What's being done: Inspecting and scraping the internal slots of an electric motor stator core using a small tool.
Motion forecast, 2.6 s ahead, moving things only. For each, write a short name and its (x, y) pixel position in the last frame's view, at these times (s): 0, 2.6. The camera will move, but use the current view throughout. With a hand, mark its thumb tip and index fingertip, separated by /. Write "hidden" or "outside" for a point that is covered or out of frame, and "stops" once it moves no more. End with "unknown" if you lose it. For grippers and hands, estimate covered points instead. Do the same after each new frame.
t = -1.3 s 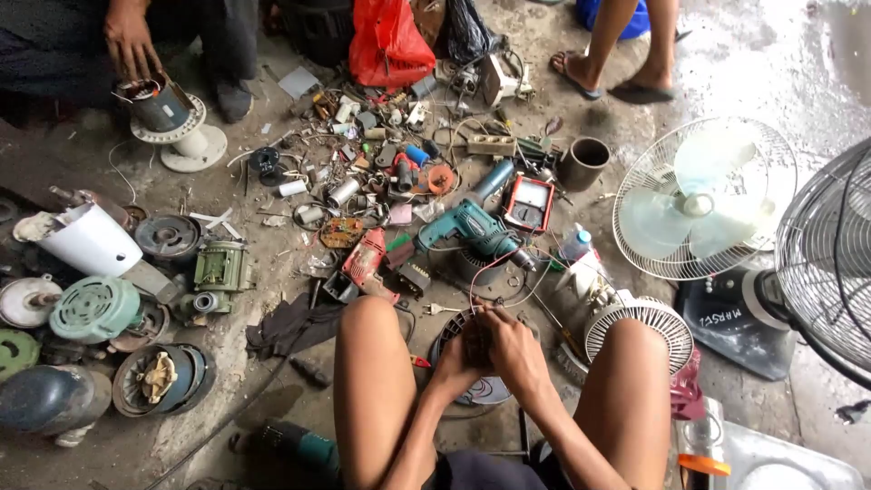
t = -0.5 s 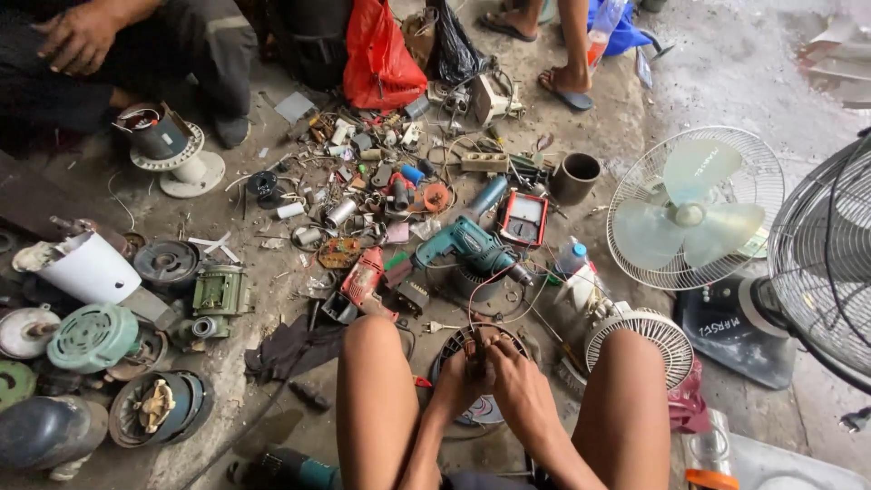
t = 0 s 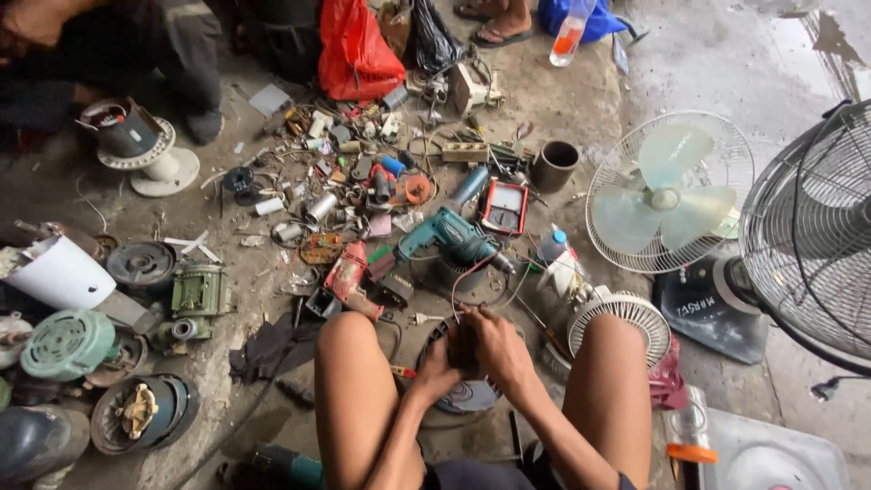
motor stator with copper windings: (463, 346) (486, 348)
left hand: (471, 371)/(468, 346) (671, 468)/(673, 455)
right hand: (480, 339)/(462, 309) outside

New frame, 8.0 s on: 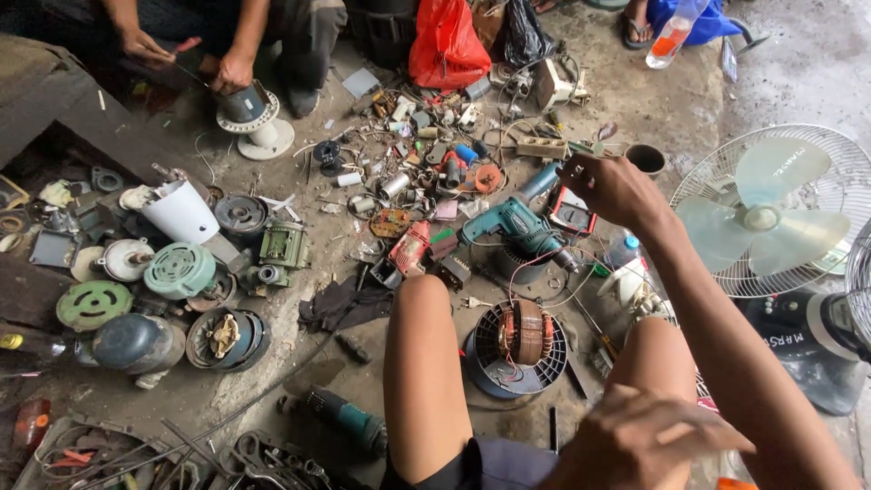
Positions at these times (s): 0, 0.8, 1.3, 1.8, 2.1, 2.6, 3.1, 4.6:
motor stator with copper windings: (525, 332) (533, 312) (523, 316) (515, 326) (516, 332) (514, 321) (513, 323) (507, 315)
left hand: (701, 446)/(738, 439) (536, 338)/(531, 328) (525, 348)/(525, 338) (533, 344)/(518, 337) (531, 348)/(524, 342) (535, 338)/(522, 328) (534, 337)/(524, 330) (530, 337)/(514, 328)
right hand: (570, 182)/(566, 170) (557, 326)/(545, 308) (538, 305)/(529, 289) (534, 326)/(522, 307) (540, 331)/(526, 313) (537, 308)/(522, 295) (540, 338)/(529, 307) (527, 301)/(509, 289)

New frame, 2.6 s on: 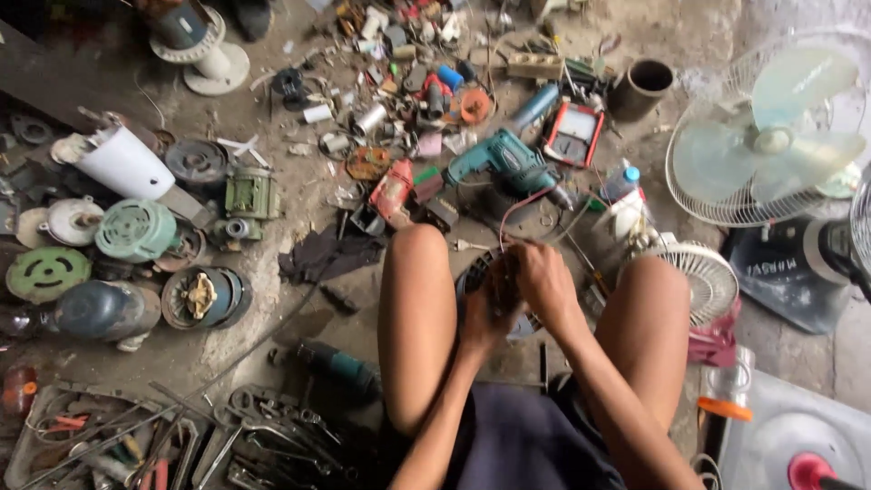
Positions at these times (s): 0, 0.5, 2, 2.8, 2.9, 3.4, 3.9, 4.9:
right hand: (528, 263)/(512, 249) (532, 298)/(520, 264) (518, 259)/(498, 245) (519, 296)/(505, 267) (517, 249)/(507, 241) (526, 295)/(507, 273) (518, 262)/(511, 251) (515, 268)/(500, 249)

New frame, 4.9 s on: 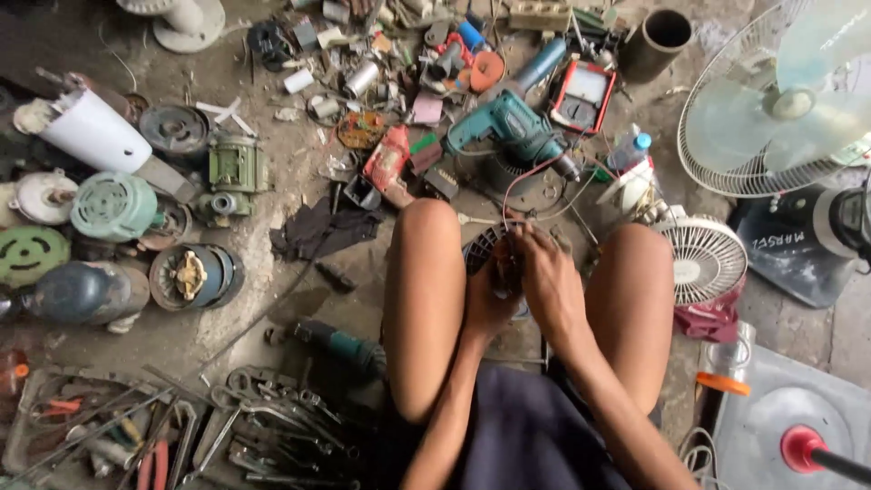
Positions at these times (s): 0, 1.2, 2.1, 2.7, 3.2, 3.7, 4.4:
left hand: (524, 278)/(514, 280) (524, 284)/(514, 263) (534, 278)/(512, 270) (532, 284)/(508, 275) (521, 284)/(510, 267) (527, 279)/(505, 263) (525, 280)/(498, 262)
right hand: (528, 253)/(513, 232) (546, 251)/(531, 237) unknown

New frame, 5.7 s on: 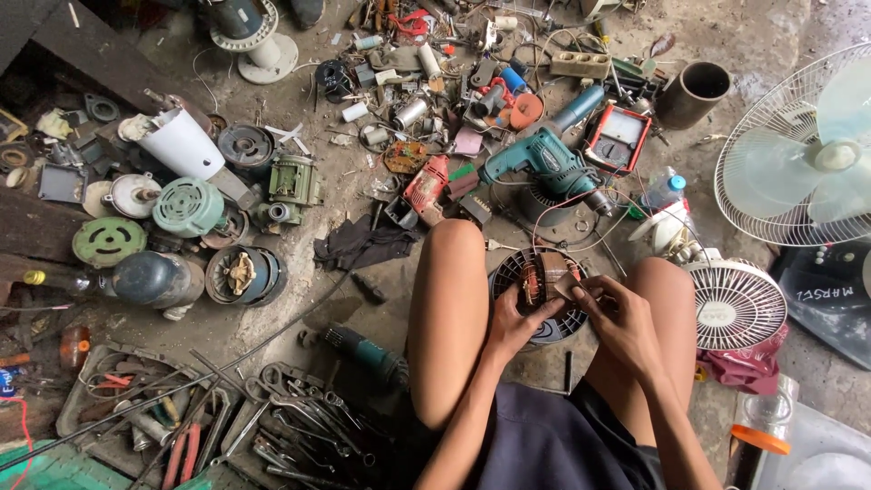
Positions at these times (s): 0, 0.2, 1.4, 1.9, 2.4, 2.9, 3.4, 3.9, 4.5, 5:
small scraping tool: (568, 286) (576, 279) (594, 258) (574, 282) (561, 279) (561, 274) (567, 273) (560, 273) stops
left hand: (568, 301)/(543, 285) (567, 302)/(542, 286) (573, 303)/(554, 291) (569, 300)/(553, 302) (563, 305)/(551, 301) (561, 307)/(550, 295) (565, 309)/(553, 299) stops
right hand: (574, 295)/(580, 292) (582, 289)/(589, 281) (595, 270)/(609, 264) (573, 292)/(593, 283) (560, 291)/(579, 279) (565, 288)/(578, 277) (566, 286)/(583, 277) (562, 288)/(576, 279) stops

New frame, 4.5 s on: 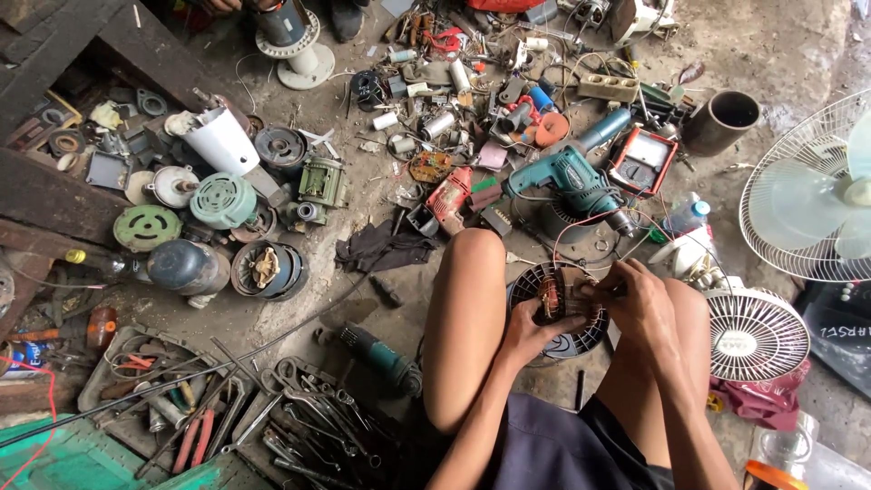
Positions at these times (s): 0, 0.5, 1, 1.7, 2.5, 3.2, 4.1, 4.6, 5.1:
small scraping tool: (582, 287) (580, 289) (615, 279) hidden hidden hidden hidden hidden hidden
right hand: (585, 299)/(600, 293) (580, 302)/(597, 294) (617, 294)/(640, 288) (602, 310)/(606, 300) (595, 314)/(585, 294) (593, 317)/(584, 297) (593, 311)/(584, 292) (594, 314)/(584, 293) (599, 305)/(602, 306)

